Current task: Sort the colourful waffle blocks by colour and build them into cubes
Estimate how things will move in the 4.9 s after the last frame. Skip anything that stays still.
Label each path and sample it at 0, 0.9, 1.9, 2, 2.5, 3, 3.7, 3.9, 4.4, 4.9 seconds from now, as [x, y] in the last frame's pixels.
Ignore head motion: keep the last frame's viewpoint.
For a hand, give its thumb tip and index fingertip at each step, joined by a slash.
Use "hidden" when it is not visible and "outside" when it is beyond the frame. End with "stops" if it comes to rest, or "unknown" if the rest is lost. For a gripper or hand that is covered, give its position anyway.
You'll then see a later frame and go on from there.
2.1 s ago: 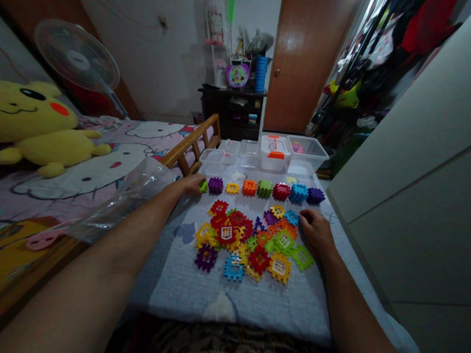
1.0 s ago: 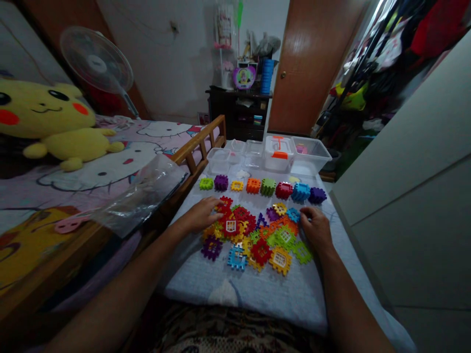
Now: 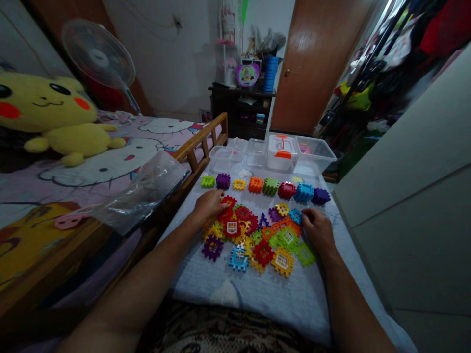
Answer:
red waffle block: [228, 203] [219, 203] [224, 213] [224, 213] [225, 211] [271, 229] stops
left hand: [227, 205]/[224, 199] [218, 206]/[224, 202] [223, 222]/[231, 204] [223, 223]/[232, 205] [223, 220]/[231, 204] [266, 239]/[282, 218] [270, 236]/[283, 207] [269, 236]/[283, 207] [269, 236]/[282, 208] [268, 236]/[278, 220]
right hand: [303, 215]/[300, 215] [303, 215]/[300, 215] [304, 216]/[300, 215] [304, 216]/[300, 215] [304, 216]/[301, 214] [296, 217]/[293, 216] [272, 236]/[270, 214] [273, 237]/[270, 216] stops

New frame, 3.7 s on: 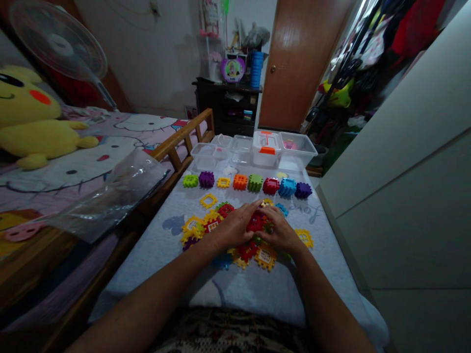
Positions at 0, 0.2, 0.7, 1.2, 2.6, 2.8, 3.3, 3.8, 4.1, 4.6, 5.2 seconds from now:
red waffle block: [255, 224] [256, 224] [257, 224] [257, 223] [273, 180] stops
light blue waffle block: [282, 210] [282, 210] [282, 210] [282, 210] [282, 210] [282, 210] [282, 210] [282, 210] [281, 210] [298, 193] [289, 182]
left hand: [253, 232]/[265, 203] [252, 232]/[265, 202] [252, 232]/[264, 204] [251, 232]/[260, 216] [209, 209]/[207, 202] stops
right hand: [256, 232]/[253, 210] [256, 233]/[253, 213] [258, 232]/[254, 215] [258, 232]/[255, 215] [276, 187]/[276, 180] [275, 187]/[276, 180] [276, 185]/[278, 173] [281, 214]/[282, 207] [278, 214]/[282, 204] [293, 200]/[294, 187] [291, 188]/[288, 180]

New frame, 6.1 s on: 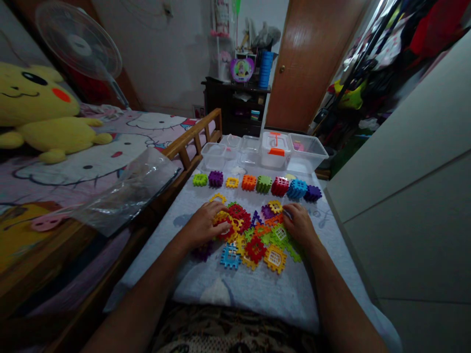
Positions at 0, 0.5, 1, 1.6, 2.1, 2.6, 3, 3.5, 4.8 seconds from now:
red patterned waffle block: [236, 212] [238, 210] [246, 214] [260, 218] [270, 214] [268, 216] stops
red waffle block with white window: [224, 227] hidden hidden hidden [224, 229] [236, 219] [260, 218] [264, 220] [266, 218]
left hand: [230, 224]/[229, 213] [238, 214]/[231, 210] [246, 219]/[247, 202] [253, 227]/[259, 206] [223, 239]/[226, 221] [237, 229]/[241, 213] [260, 228]/[265, 207] [262, 227]/[267, 208] [260, 227]/[268, 210]
right hand: [284, 214]/[280, 210] [284, 215]/[279, 212] [285, 214]/[280, 211] [264, 227]/[262, 210] [270, 222]/[270, 208] [268, 225]/[267, 210] [264, 228]/[264, 213] stops

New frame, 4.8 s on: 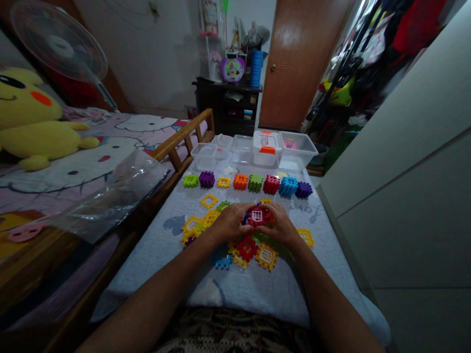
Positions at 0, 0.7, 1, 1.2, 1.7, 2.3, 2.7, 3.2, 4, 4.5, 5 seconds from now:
red patterned waffle block: [258, 217] [262, 204] [261, 206] [254, 211] [254, 213] [254, 213] [273, 178] stops
red waffle block with white window: [257, 216] [262, 202] [261, 204] [254, 210] [254, 212] [254, 212] [274, 176] stops
green waffle block with white window: [272, 232] [272, 232] [272, 232] [272, 232] [272, 232] [272, 232] [272, 232] [272, 232] [272, 232] [272, 230] [276, 215]
left hand: [251, 225]/[259, 208] [247, 218]/[254, 198] [242, 215]/[248, 199] [231, 209]/[233, 197] [215, 202]/[214, 195] [214, 202]/[213, 195] stops
right hand: [256, 226]/[257, 208] [262, 212]/[260, 198] [263, 214]/[260, 200] [259, 219]/[255, 207] [258, 222]/[251, 210] [258, 221]/[251, 210] [273, 185]/[272, 174] [275, 184]/[275, 176] [283, 202]/[281, 193] [274, 228]/[275, 226] [276, 210]/[279, 210]

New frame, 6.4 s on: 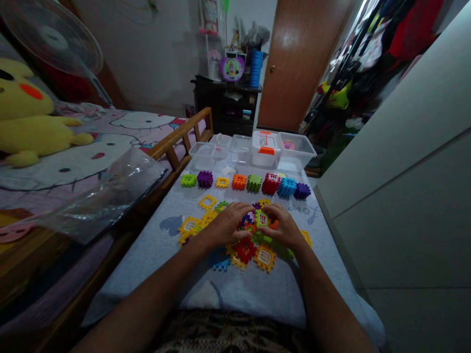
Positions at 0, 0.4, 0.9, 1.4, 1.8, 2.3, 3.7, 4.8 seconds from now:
green waffle block with white window: [263, 220] [257, 224] [245, 213] [243, 209] [244, 210] [244, 210] [247, 215] [249, 219]
solid lime green waffle block: [266, 236] [266, 236] [266, 236] [266, 236] [266, 236] [266, 236] [264, 214] [252, 220]
left hand: [249, 232]/[256, 212] [254, 232]/[260, 217] [242, 221]/[244, 205] [241, 218]/[241, 203] [242, 219]/[241, 203] [242, 219]/[242, 203] [246, 224]/[247, 209] [248, 230]/[250, 210]
right hand: [259, 227]/[260, 212] [256, 230]/[256, 216] [273, 227]/[273, 231] [272, 229]/[269, 230] [273, 229]/[271, 232] [274, 230]/[270, 233] [265, 224]/[265, 207] [254, 229]/[252, 214]

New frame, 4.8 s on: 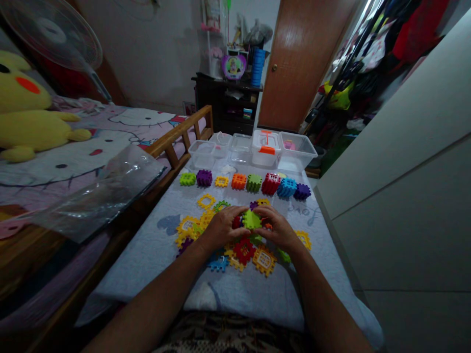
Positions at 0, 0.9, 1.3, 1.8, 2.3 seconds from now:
green waffle block with white window: [248, 220] [250, 221] [257, 193] [242, 190] [237, 217]
solid lime green waffle block: [252, 221] [250, 220] [257, 191] [240, 188] [237, 215]
left hand: [248, 231]/[249, 210] [247, 229]/[250, 211] [241, 217]/[243, 200] [233, 210]/[235, 192] [236, 224]/[239, 210]
right hand: [254, 230]/[252, 214] [253, 230]/[250, 212] [258, 201]/[258, 188] [245, 198]/[242, 184] [239, 226]/[235, 209]

